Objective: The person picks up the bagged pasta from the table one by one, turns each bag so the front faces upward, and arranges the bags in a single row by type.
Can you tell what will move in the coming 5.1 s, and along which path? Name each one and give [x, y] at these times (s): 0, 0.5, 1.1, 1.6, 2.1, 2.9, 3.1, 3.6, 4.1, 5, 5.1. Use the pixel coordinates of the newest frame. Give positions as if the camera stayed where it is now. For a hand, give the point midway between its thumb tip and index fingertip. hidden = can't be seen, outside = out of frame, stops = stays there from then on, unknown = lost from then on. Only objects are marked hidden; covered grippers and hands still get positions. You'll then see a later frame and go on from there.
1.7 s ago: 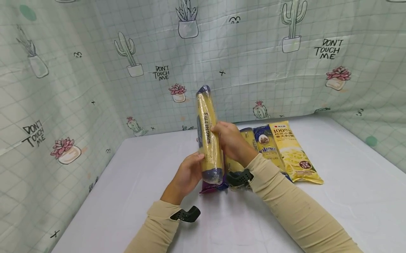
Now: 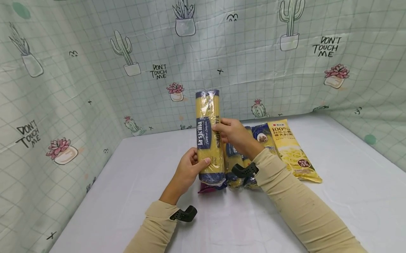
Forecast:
La Sicilia spaghetti bag with blue ends: [210, 138] [205, 140] [200, 141] [197, 142] [196, 143] [193, 144] [194, 146] [193, 146] [191, 148] [191, 154] [191, 156]
left hand: [210, 156] [205, 156] [201, 156] [197, 157] [196, 153] [190, 153] [190, 155] [189, 155] [188, 157] [188, 160] [188, 162]
right hand: [214, 128] [213, 129] [202, 121] [200, 122] [198, 123] [197, 126] [198, 128] [199, 126] [197, 131] [196, 140] [196, 144]

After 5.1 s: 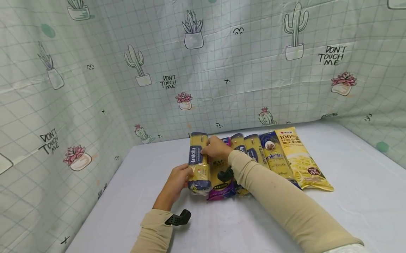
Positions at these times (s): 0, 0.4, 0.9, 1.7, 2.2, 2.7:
La Sicilia spaghetti bag with blue ends: [199, 162] [200, 167] [200, 171] stops
right hand: [204, 150] [204, 156] [206, 158] [207, 154] [213, 150] [231, 143]

